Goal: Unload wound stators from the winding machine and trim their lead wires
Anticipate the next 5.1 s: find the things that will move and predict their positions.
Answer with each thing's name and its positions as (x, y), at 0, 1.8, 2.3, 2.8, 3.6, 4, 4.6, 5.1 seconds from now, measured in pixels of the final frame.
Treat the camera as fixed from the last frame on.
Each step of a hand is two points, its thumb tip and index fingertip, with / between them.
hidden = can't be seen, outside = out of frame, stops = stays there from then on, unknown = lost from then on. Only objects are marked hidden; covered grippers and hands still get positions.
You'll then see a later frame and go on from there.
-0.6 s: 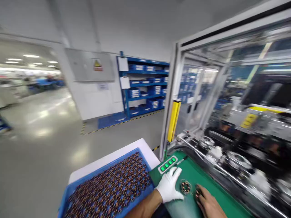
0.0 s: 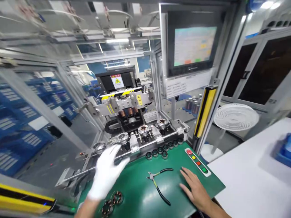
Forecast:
copper-wound stator: (144, 130) hidden (144, 127) outside outside outside outside hidden
copper-wound stator: (162, 124) (162, 124) (162, 124) (162, 124) (162, 123) (163, 123) (158, 125) (122, 201)
right hand: (180, 185)/(179, 172) (182, 182)/(180, 173) (182, 182)/(180, 175) (169, 137)/(167, 131) unknown

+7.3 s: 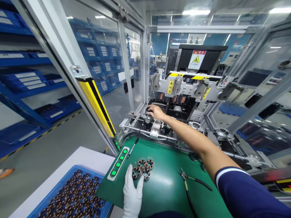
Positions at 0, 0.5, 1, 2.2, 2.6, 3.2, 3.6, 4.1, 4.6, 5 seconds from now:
black unwound stator core: (206, 166) (206, 166) (206, 166) (206, 166) (207, 164) (181, 117) (172, 115) (171, 115) (172, 118) (174, 119)
left hand: (141, 175)/(131, 165) (140, 176)/(133, 166) (140, 176)/(134, 167) (147, 173)/(135, 161) (146, 173)/(135, 162) (143, 173)/(135, 164) stops
right hand: (147, 112)/(147, 111) (146, 114)/(147, 113) (146, 115)/(148, 113) (210, 172)/(209, 166) (203, 165)/(203, 165) (180, 122)/(180, 122) (172, 119)/(171, 119) (171, 119)/(170, 118) (173, 123)/(169, 119) (216, 161)/(212, 158)

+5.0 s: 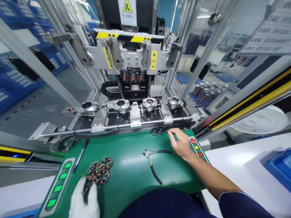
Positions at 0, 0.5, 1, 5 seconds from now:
copper-wound stator: (90, 183) (90, 183) (89, 183) (89, 192)
black unwound stator core: (155, 131) (155, 131) (149, 98) (150, 102)
right hand: (169, 133)/(166, 132) (155, 137)/(153, 137) (150, 100)/(149, 100) (208, 160)/(206, 161)

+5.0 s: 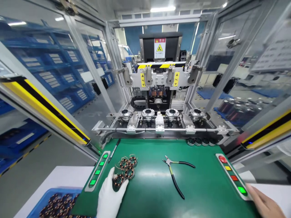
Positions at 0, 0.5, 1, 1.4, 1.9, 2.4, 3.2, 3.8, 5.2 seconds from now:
copper-wound stator: (118, 180) (107, 190) outside outside outside outside outside outside outside
left hand: (125, 178)/(113, 168) (119, 187)/(98, 177) outside outside outside outside outside outside outside
right hand: (244, 185)/(242, 187) (246, 185)/(247, 195) outside outside outside outside outside outside outside

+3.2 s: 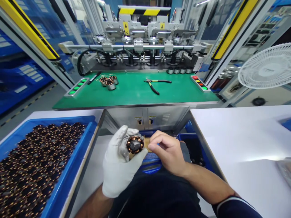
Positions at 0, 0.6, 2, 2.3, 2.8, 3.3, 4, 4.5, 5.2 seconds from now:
copper-wound stator: (135, 144) (138, 148) (137, 153) (136, 155) (139, 157) (140, 158) (145, 150) (147, 149) (149, 158)
left hand: (144, 147)/(127, 126) (143, 150)/(133, 130) (143, 151)/(142, 142) (141, 155)/(142, 146) (146, 156)/(149, 151) (151, 159)/(150, 152) (133, 143)/(129, 127) (145, 164)/(136, 144) (126, 142)/(138, 134)
right hand: (148, 146)/(150, 151) (155, 140)/(154, 136) (148, 147)/(148, 150) (151, 145)/(148, 144) (151, 163)/(149, 153) (153, 167)/(148, 164) (156, 150)/(155, 154) (157, 141)/(157, 146) (156, 149)/(155, 152)

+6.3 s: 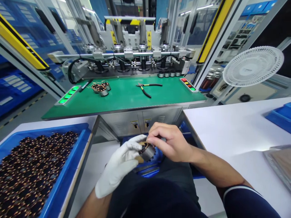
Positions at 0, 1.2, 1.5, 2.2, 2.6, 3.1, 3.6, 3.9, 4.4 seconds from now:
copper-wound stator: (147, 151) (133, 149) (131, 150) (120, 148) (128, 148) (128, 148) (129, 149) stops
cutting pliers with black and green handles: (143, 87) (143, 87) (143, 87) (159, 138) (149, 159) stops
left hand: (140, 157)/(142, 144) (137, 155)/(130, 140) (133, 153)/(128, 147) (124, 152)/(117, 143) (132, 151)/(126, 142) (131, 153)/(126, 143) (133, 155)/(121, 140) (133, 157)/(125, 142) (133, 154)/(127, 141)
right hand: (147, 139)/(150, 144) (148, 148)/(152, 152) (139, 103)/(142, 90) (162, 147)/(154, 132) (158, 180)/(145, 155) (156, 175)/(140, 159) (164, 183)/(142, 160) (160, 182)/(139, 163) (157, 177)/(139, 163)

